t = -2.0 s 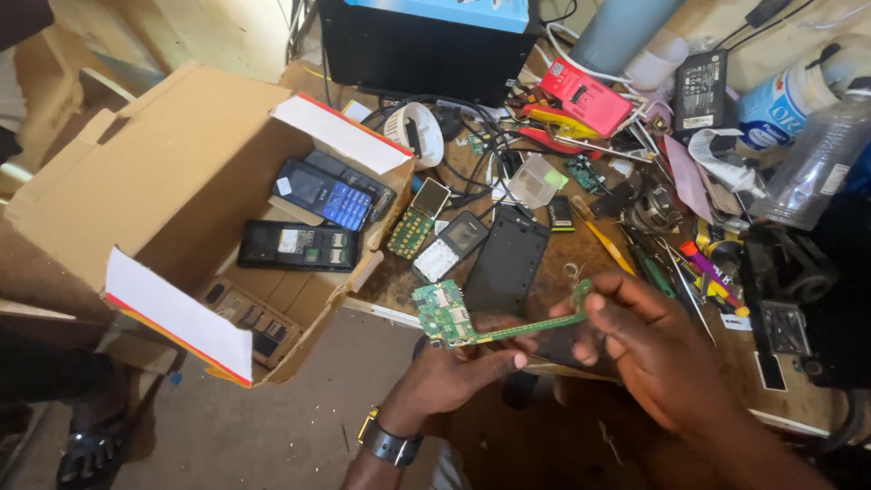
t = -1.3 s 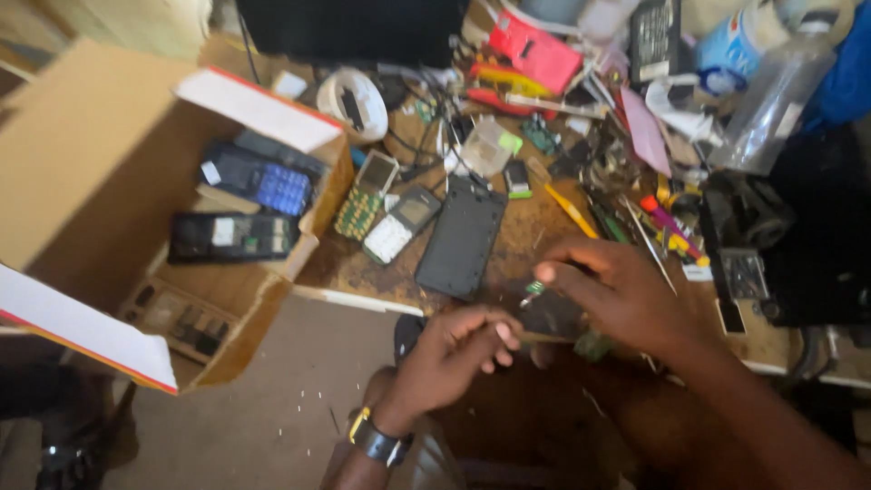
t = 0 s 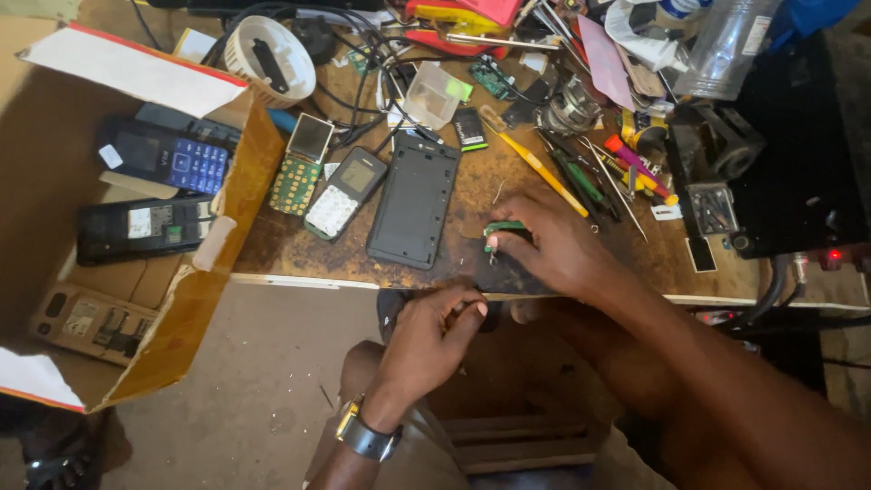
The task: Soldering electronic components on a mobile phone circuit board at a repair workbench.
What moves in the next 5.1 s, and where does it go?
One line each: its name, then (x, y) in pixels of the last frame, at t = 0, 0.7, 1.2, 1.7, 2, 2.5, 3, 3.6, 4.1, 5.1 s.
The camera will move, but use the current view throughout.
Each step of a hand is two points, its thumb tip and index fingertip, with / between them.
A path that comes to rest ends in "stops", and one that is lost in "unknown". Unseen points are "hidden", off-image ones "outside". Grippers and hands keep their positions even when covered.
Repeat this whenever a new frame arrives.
green C-shaped phone circuit board: (512, 229) (540, 241) (536, 235) (554, 242) stops
black-handled soldering iron: hidden hidden hidden hidden hidden outside outside outside (690, 242) (607, 274)
left hand: (479, 310)/(487, 306) (500, 314)/(505, 309) (516, 324)/(516, 313) (513, 324)/(525, 298) (502, 327)/(508, 311) (496, 315)/(500, 298) (493, 315)/(495, 297) (502, 310)/(505, 293) (503, 274)/(499, 261) (511, 287)/(502, 253)
right hand: (484, 240)/(492, 214) (556, 244)/(551, 224) (567, 238)/(563, 232) (624, 231)/(618, 234) outside outside outside outside (691, 234)/(691, 239) (609, 278)/(600, 265)

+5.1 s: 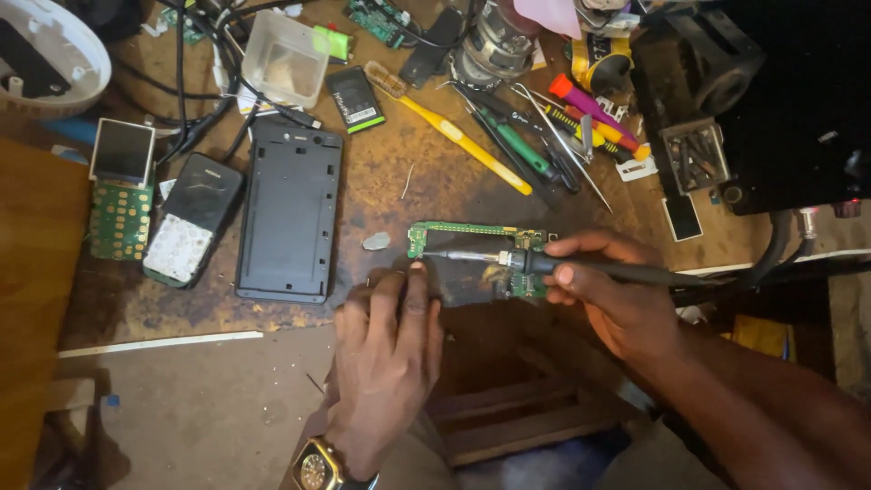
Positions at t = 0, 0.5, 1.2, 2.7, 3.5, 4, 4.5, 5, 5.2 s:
right hand: (562, 271)/(554, 252) (557, 277)/(553, 256) (557, 277)/(552, 258) (561, 275)/(555, 255) (561, 278)/(558, 257) (559, 280)/(555, 259) (554, 292)/(554, 267) (555, 287)/(554, 263) (557, 294)/(553, 271)

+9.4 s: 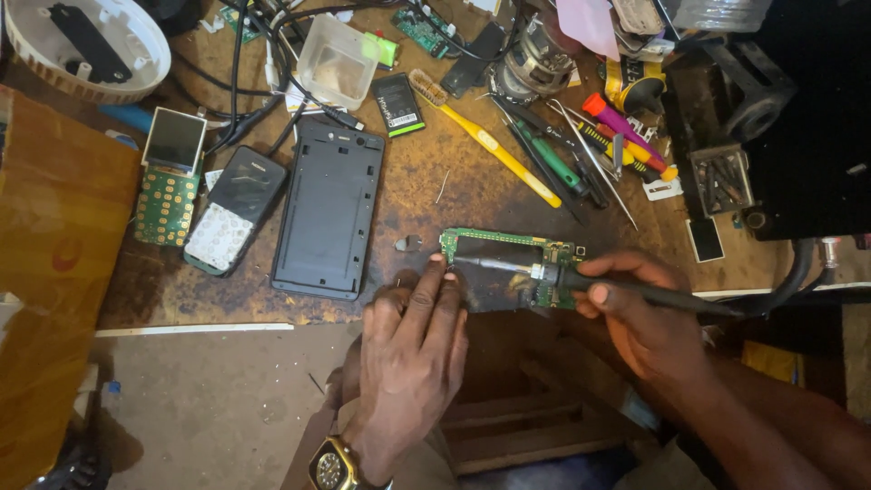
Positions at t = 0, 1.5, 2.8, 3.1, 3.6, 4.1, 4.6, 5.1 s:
right hand: (593, 290)/(586, 273) (597, 285)/(587, 270) (588, 295)/(583, 276) (582, 305)/(581, 282) (590, 299)/(587, 276) (599, 293)/(592, 274) (592, 294)/(587, 273) (591, 295)/(588, 274)

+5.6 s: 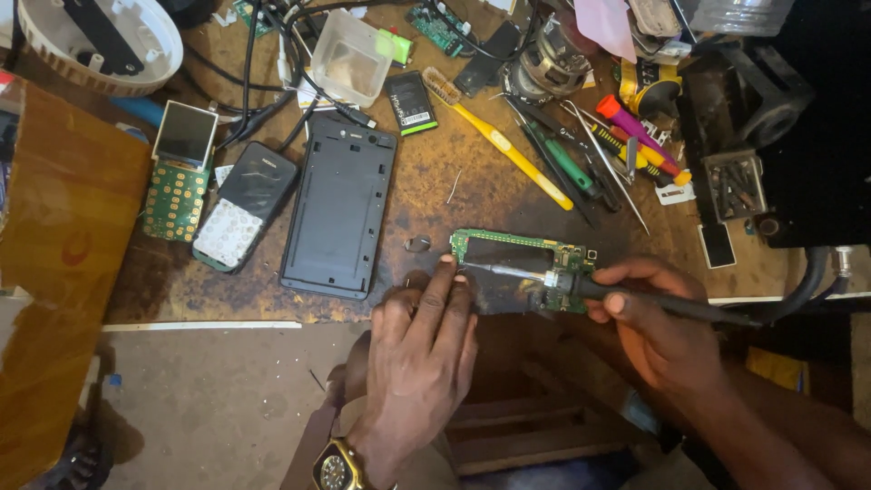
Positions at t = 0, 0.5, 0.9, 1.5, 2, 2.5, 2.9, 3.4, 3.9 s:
black-handled soldering iron: (607, 293) (612, 290) (702, 266) (604, 306) (604, 308) stops
right hand: (608, 300)/(604, 280) (615, 297)/(608, 277) (677, 266)/(679, 248) (595, 314)/(587, 285) (593, 317)/(585, 287) stops

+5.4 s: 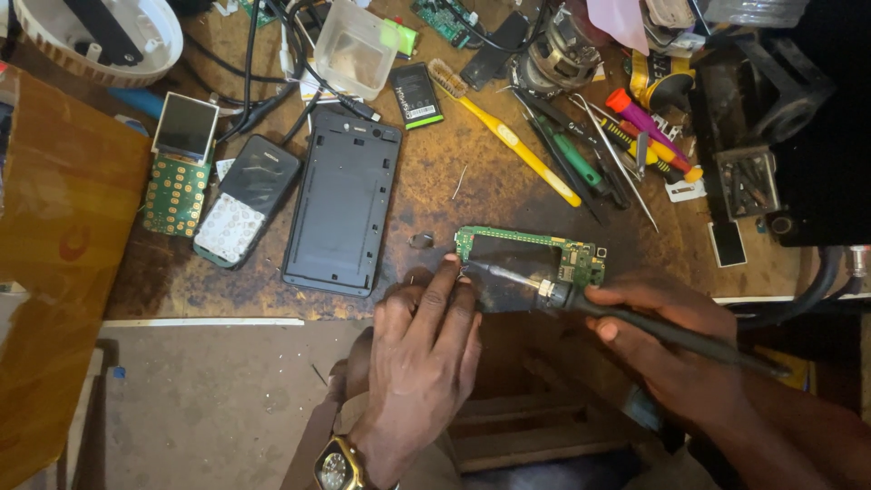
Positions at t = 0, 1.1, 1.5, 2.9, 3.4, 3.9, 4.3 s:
black-handled soldering iron: (612, 312) (613, 312) (614, 313) (614, 312) (619, 313) (640, 301) (635, 305)
left hand: (476, 317)/(472, 284) (475, 317)/(471, 285) (474, 316)/(472, 286) (474, 317)/(473, 282) (475, 316)/(473, 283) (463, 306)/(461, 279) (468, 290)/(461, 284)
right hand: (599, 324)/(590, 293) (601, 324)/(594, 294) (606, 323)/(596, 293) (604, 324)/(596, 294) (613, 320)/(606, 292) (639, 305)/(631, 277) (629, 316)/(621, 279)

